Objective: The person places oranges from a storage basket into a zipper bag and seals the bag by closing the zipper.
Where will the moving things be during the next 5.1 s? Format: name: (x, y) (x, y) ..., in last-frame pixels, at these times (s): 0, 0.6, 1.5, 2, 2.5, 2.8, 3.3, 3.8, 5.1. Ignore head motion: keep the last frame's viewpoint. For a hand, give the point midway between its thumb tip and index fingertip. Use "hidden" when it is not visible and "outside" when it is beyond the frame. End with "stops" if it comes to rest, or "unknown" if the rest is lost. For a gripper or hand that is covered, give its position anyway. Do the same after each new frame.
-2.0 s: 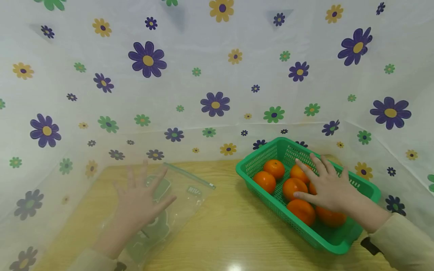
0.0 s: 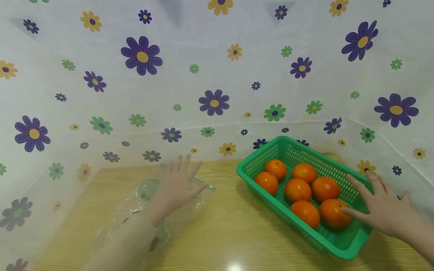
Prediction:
green plastic basket: (309, 197) (309, 197) (309, 197) (309, 197) (307, 198) (306, 198) (302, 196) (299, 190) (301, 188)
left hand: (198, 171) (218, 170) (237, 177) (237, 175) (238, 171) (240, 168) (237, 163) (236, 158) unknown
right hand: (330, 186) (340, 185) (342, 189) (344, 190) (342, 196) (341, 199) (339, 205) unknown

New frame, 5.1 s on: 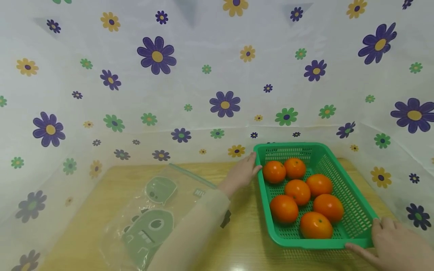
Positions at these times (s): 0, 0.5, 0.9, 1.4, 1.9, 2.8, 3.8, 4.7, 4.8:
right hand: (347, 236) (347, 225) (308, 191) (286, 175) (270, 161) (238, 156) (207, 159) (194, 177) (194, 178)

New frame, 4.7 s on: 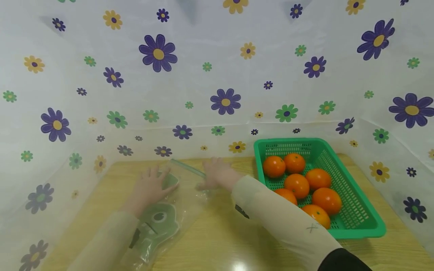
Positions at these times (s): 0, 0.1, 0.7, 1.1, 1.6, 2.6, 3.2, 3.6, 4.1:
clear zipper bag with green dinosaur print: (165, 208) (165, 208) (167, 209) (168, 209) (170, 206) (173, 204) (176, 197) (180, 194) (185, 192)
left hand: (170, 173) (169, 174) (172, 185) (173, 187) (174, 187) (189, 174) (193, 164) (197, 160) (201, 158)
right hand: (195, 173) (195, 174) (199, 186) (204, 190) (208, 191) (198, 174) (193, 163) (199, 157) (203, 157)

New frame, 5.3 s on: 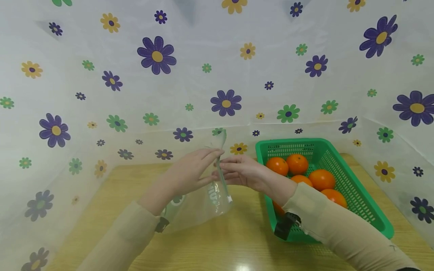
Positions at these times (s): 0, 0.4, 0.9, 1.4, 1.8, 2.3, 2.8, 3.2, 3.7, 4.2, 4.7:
clear zipper bag with green dinosaur print: (191, 196) (191, 196) (192, 197) (195, 198) (196, 198) (196, 198) (196, 196) (195, 194) (198, 189) stops
left hand: (215, 162) (216, 163) (218, 166) (217, 163) (217, 164) (208, 161) (204, 156) (200, 155) (201, 150) (197, 148) (201, 150)
right hand: (211, 162) (213, 163) (215, 163) (216, 165) (216, 165) (218, 166) (221, 167) (226, 168) (231, 166) (235, 172) (235, 174)

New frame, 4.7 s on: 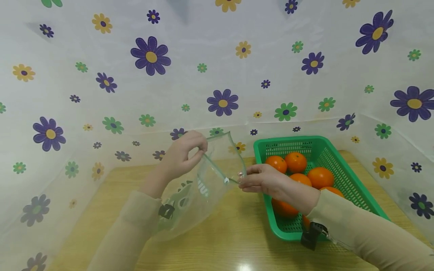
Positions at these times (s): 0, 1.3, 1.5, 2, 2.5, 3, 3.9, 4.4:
left hand: (198, 151) (202, 157) (203, 158) (203, 158) (202, 159) (203, 160) stops
right hand: (232, 175) (245, 163) (249, 163) (257, 166) (261, 165) (263, 164) (261, 162) (259, 162)

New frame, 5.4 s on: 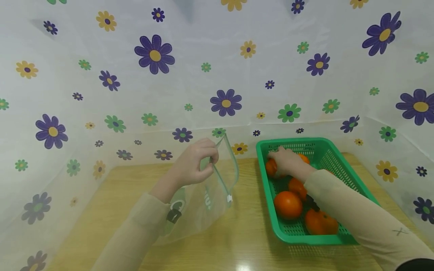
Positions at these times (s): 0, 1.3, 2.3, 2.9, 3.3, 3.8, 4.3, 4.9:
orange: (274, 168) (274, 166) (275, 163) (266, 160) (258, 161) (248, 157) (238, 154) (236, 159)
left hand: (206, 163) (210, 163) (206, 163) (208, 161) (210, 162) (211, 161) (212, 159) (213, 156)
right hand: (261, 165) (263, 164) (262, 162) (254, 159) (246, 160) (236, 157) (228, 154) (223, 159)

